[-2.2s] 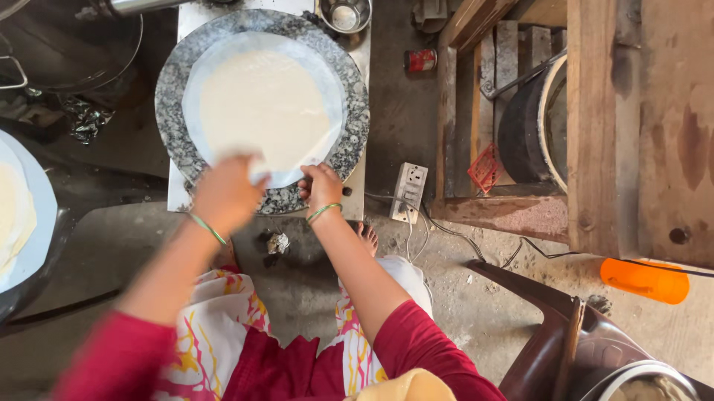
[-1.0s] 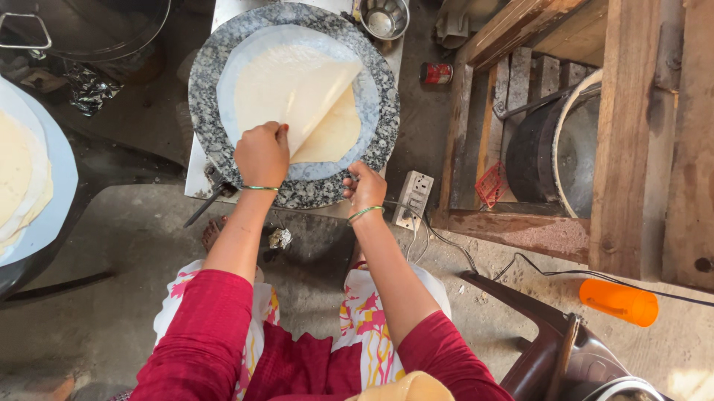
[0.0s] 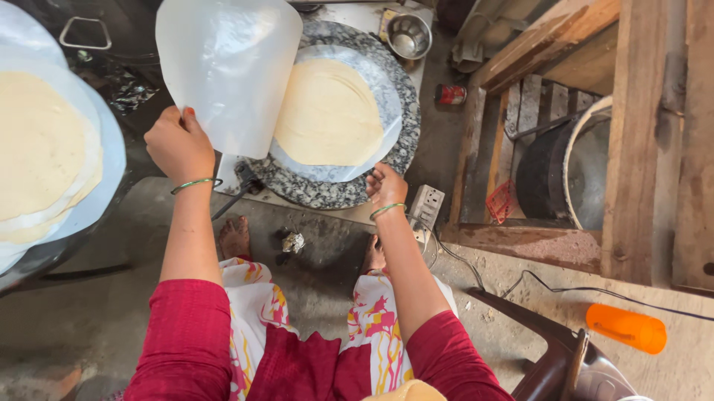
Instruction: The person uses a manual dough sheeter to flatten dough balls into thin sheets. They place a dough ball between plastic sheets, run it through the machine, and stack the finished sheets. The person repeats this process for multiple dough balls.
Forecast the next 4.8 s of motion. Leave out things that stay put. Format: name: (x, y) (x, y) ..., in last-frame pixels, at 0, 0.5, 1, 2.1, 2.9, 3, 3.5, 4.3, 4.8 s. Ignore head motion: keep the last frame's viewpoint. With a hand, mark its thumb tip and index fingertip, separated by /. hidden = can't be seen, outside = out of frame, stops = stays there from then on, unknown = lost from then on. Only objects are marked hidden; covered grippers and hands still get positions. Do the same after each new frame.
round translucent plastic sheet: (229, 69) (132, 101) (219, 37) (272, 100) (338, 108) (337, 105) (335, 112) (329, 104) (329, 104)
plastic sheet with flattened dough: (329, 114) (328, 105) (359, 89) (5, 78) (41, 145) stops
left hand: (188, 110)/(190, 122) (104, 165)/(106, 164) (213, 136)/(211, 128) (255, 140)/(255, 127) (296, 147)/(300, 140) (296, 145)/(299, 143) (297, 160)/(278, 152) (290, 170)/(280, 164) (323, 166)/(305, 150)
right hand: (380, 160)/(377, 162) (366, 136)/(359, 141) (390, 125)/(386, 121) (96, 129)/(113, 115) (408, 139)/(409, 132) (399, 138)/(401, 133) (394, 137)/(397, 134) (423, 142)/(425, 138) (427, 39)/(430, 52)

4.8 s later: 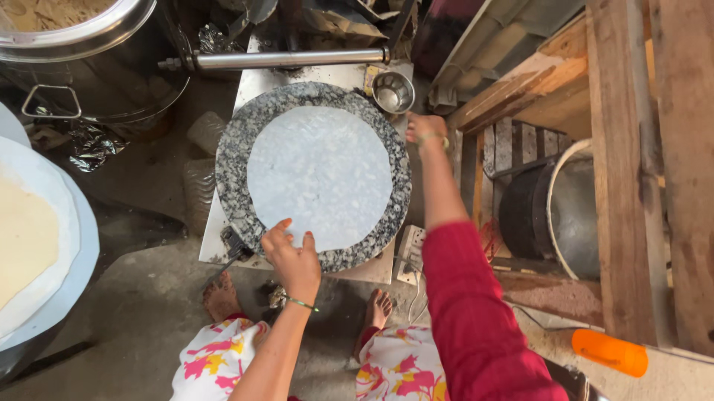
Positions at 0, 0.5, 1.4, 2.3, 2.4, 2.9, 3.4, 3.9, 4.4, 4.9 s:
small steel bowl: (393, 92) (405, 92) (377, 123) (397, 100) stops
round translucent plastic sheet: (11, 125) (11, 125) (11, 125) (11, 125) (11, 125) (11, 125) (11, 125) (11, 125) outside outside
left hand: (310, 238)/(290, 223) (313, 237)/(296, 224) (309, 234)/(293, 224) (331, 248)/(311, 231) (331, 248)/(311, 232) (337, 252)/(314, 235) (338, 249)/(325, 241) (335, 249)/(324, 242) (323, 227)/(326, 210) (342, 235)/(333, 229)
right hand: (404, 106)/(408, 116) (411, 101)/(421, 103) (392, 150)/(401, 152) (399, 107)/(400, 111) (409, 105)/(414, 109) (325, 170)/(333, 131) (342, 181)/(346, 147) (116, 142)/(119, 130) outside outside

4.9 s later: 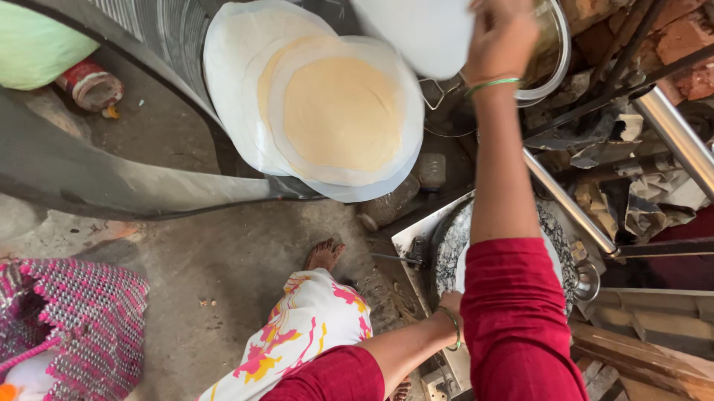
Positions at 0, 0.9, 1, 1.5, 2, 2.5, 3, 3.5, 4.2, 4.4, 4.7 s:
round translucent plastic sheet: (422, 25) (508, 311) (504, 307) (486, 304) (499, 275) (474, 283) (459, 296) (475, 298) stops
left hand: (493, 333)/(477, 318) (497, 288)/(483, 292) (489, 297)/(484, 294) (466, 307)/(466, 303) (471, 301)/(475, 295) (478, 301)/(481, 295) (454, 305)/(464, 298) (464, 306)/(470, 299) (467, 309)/(477, 303) stops
right hand: (484, 5)/(479, 10) (542, 368)/(538, 364) (547, 366)/(539, 366) (563, 381)/(570, 383) (464, 340)/(501, 316) (491, 343)/(522, 321) (496, 343)/(499, 335) (503, 355)/(505, 341) (504, 354)/(504, 339) (505, 356)/(506, 339) (511, 358)/(513, 342)

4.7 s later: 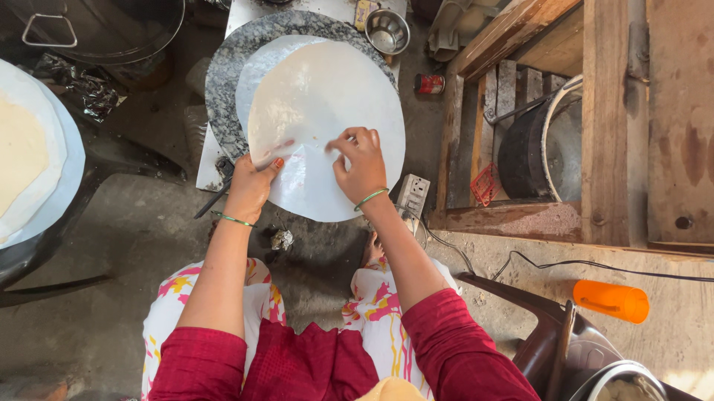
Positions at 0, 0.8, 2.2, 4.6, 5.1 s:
right hand: (343, 160)/(328, 148) (340, 161)/(325, 149) (343, 157)/(326, 144) outside outside

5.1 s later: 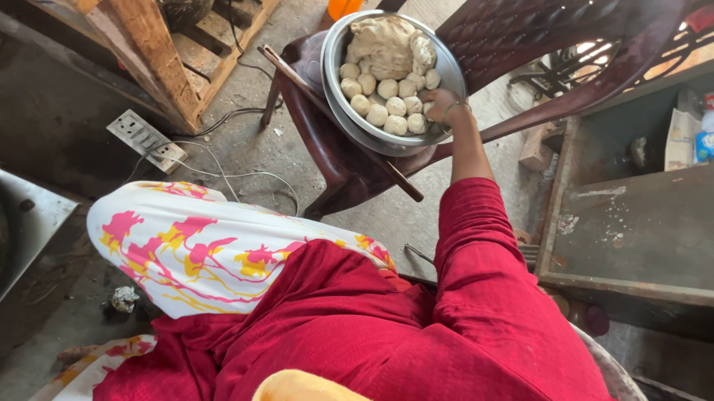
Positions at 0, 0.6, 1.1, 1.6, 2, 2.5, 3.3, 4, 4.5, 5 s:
dough ball: (430, 108) (342, 20) outside outside hidden hidden hidden outside outside outside
right hand: (426, 112)/(416, 95) (340, 28)/(331, 14) outside outside outside outside outside outside outside outside

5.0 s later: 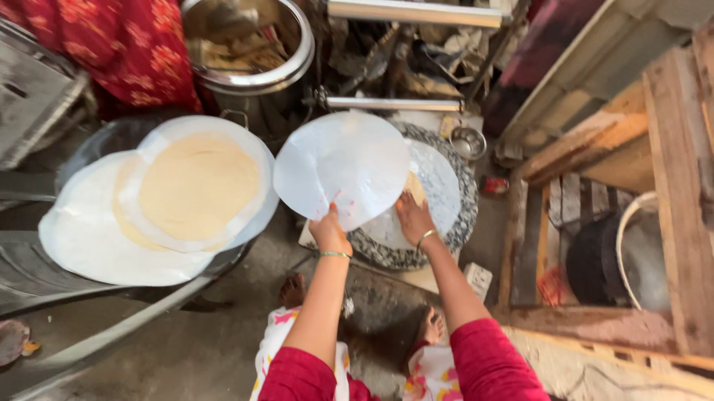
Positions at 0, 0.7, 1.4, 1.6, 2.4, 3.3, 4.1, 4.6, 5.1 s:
round translucent plastic sheet: (341, 169) (305, 159) (405, 184) stops
left hand: (334, 203)/(325, 195) (313, 207)/(303, 193) (397, 225)/(410, 203) (400, 235)/(411, 211) (419, 225)/(408, 194) (438, 219)/(415, 179) (436, 220)/(416, 178) (436, 223)/(416, 178) (436, 230)/(420, 184)
right hand: (394, 206)/(399, 189) (442, 230)/(433, 230) (451, 239)/(434, 243) (442, 239)/(437, 243) (456, 226)/(467, 221) (442, 231)/(448, 226) (438, 232)/(440, 227) stops

